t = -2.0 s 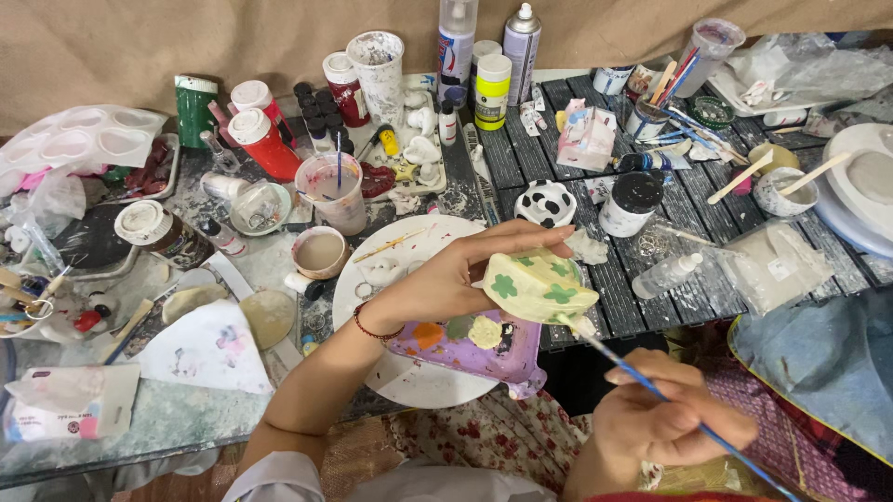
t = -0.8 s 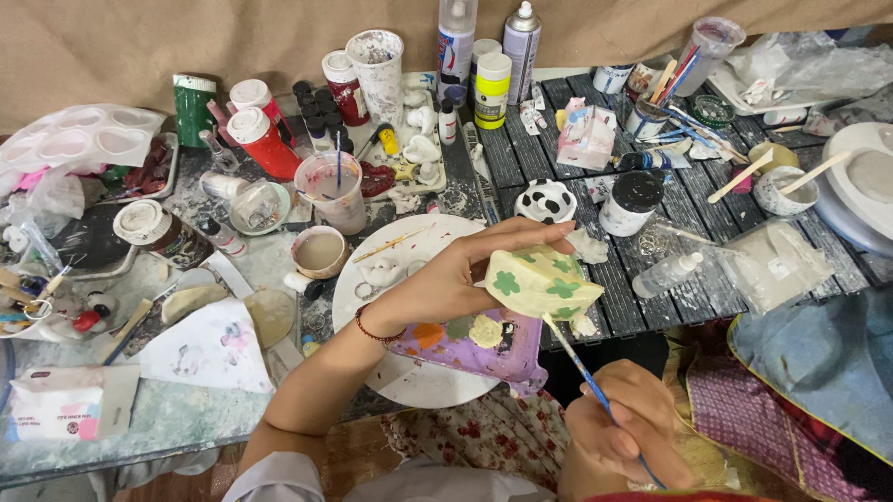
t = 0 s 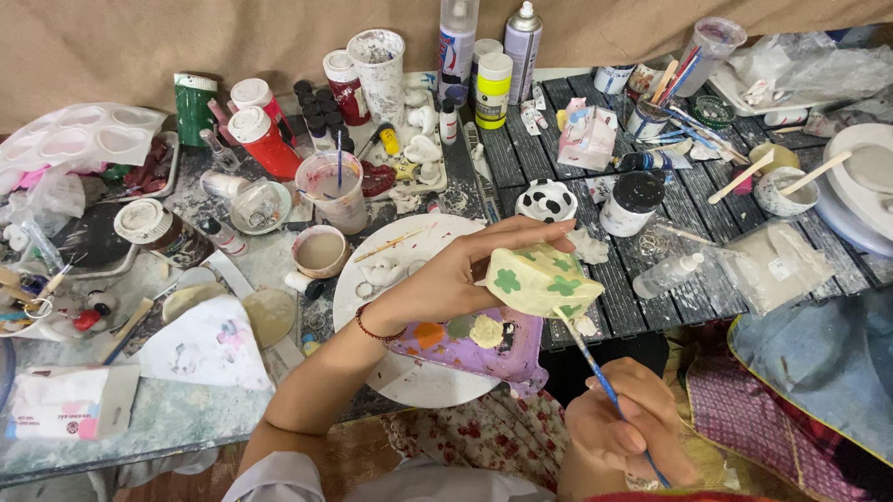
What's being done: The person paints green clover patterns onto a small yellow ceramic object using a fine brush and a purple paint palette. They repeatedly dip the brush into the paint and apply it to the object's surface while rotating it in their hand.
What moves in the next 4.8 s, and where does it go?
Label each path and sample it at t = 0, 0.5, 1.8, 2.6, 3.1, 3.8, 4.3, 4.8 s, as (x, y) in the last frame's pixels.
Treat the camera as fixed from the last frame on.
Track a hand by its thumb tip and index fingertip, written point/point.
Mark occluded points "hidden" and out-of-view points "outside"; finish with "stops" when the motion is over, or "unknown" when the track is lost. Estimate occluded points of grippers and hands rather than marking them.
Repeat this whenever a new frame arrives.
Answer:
fine blue-handled paintbrush: (611, 395) (609, 396) (608, 396) (600, 398) (606, 398) (646, 402) (661, 402) (659, 403)
right hand: (635, 429)/(648, 408) (628, 433)/(641, 409) (630, 427)/(643, 409) (620, 428)/(634, 407) (624, 427)/(638, 409) (667, 416)/(667, 402) (671, 406)/(691, 384) (671, 405)/(685, 383)

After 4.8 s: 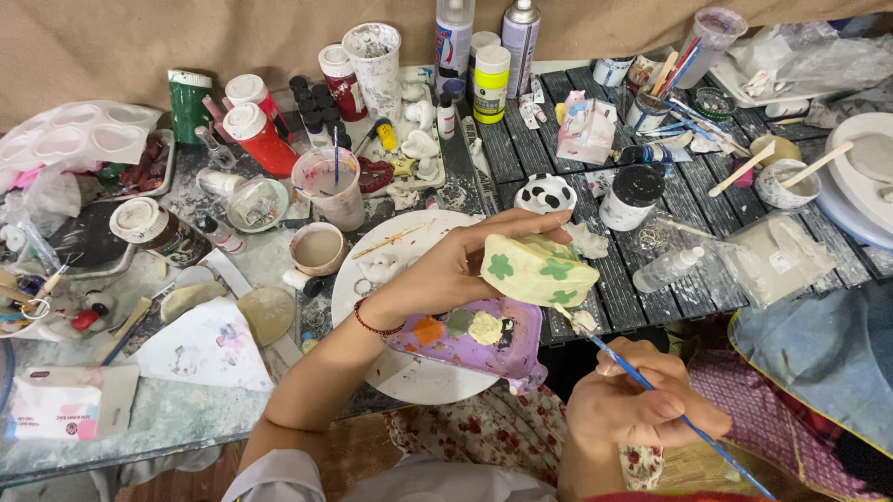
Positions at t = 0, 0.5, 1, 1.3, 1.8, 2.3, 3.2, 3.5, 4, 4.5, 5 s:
fine blue-handled paintbrush: (659, 397) (680, 391) (685, 378) (689, 381) (675, 363) (672, 356) (688, 360) (697, 377) (705, 371) (711, 379) (717, 378)
left hand: (518, 302)/(568, 214) (514, 308)/(569, 216) (527, 315)/(571, 227) (526, 318)/(569, 226) (528, 322)/(573, 227) (526, 322)/(573, 231) (530, 321)/(575, 233) (530, 326)/(577, 232) (533, 319)/(579, 230) (531, 320)/(582, 236) (532, 324)/(583, 240)
right hand: (670, 399)/(685, 377) (702, 398)/(686, 382) (705, 381)/(686, 372) (715, 385)/(687, 373) (712, 371)/(684, 360) (705, 356)/(675, 347) (723, 357)/(694, 348) (733, 365)/(703, 352) (743, 375)/(716, 359) (738, 381)/(720, 366) (753, 382)/(721, 367)

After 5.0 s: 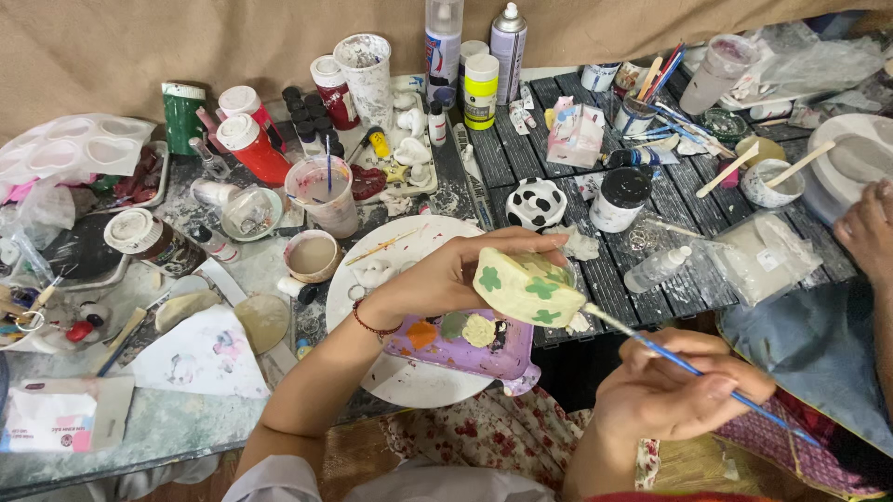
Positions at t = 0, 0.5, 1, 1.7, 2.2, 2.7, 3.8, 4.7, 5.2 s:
fine blue-handled paintbrush: (699, 374) (698, 375) (694, 376) (671, 400) (670, 397) (681, 394) (682, 370) (681, 376) (688, 377)
right hand: (732, 376)/(703, 363) (720, 379)/(701, 363) (724, 383)/(702, 371) (679, 404)/(680, 377) (670, 388)/(674, 368) (685, 391)/(685, 370) (699, 368)/(683, 363) (696, 371)/(685, 368) (711, 374)/(693, 371)

